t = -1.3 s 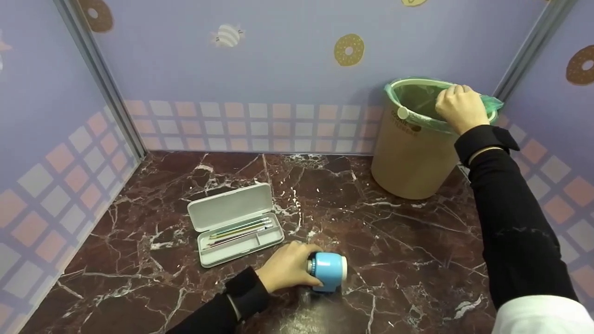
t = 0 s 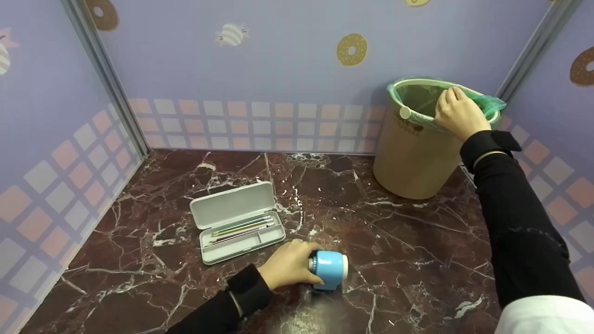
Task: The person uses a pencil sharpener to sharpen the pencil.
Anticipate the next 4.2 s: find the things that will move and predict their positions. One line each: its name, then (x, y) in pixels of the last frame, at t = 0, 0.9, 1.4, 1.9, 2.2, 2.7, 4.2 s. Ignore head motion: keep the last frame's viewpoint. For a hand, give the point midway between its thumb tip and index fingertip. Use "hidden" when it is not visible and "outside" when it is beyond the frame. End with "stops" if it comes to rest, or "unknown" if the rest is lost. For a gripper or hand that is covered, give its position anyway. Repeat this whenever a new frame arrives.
clear blue shavings drawer: hidden (460, 99) (465, 104) (465, 108) (447, 120) (391, 201) (351, 276)
right hand: (440, 95) (467, 95) (463, 105) (462, 106) (448, 124) (395, 200) (350, 270)

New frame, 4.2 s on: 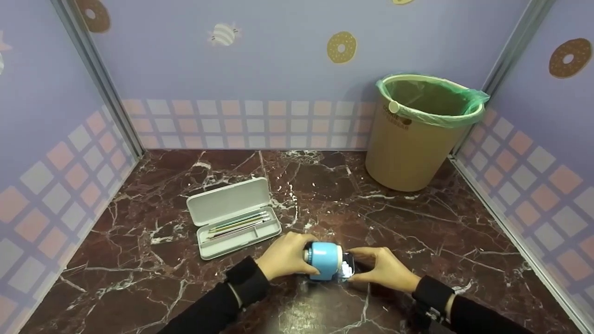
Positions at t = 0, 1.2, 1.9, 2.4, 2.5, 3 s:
blue pencil sharpener: (323, 260) (323, 260) (323, 260) (333, 254) (341, 250) hidden
left hand: (316, 255) (316, 255) (316, 255) (323, 245) (321, 234) unknown
right hand: (345, 261) (328, 263) (324, 261) (336, 256) (344, 253) unknown

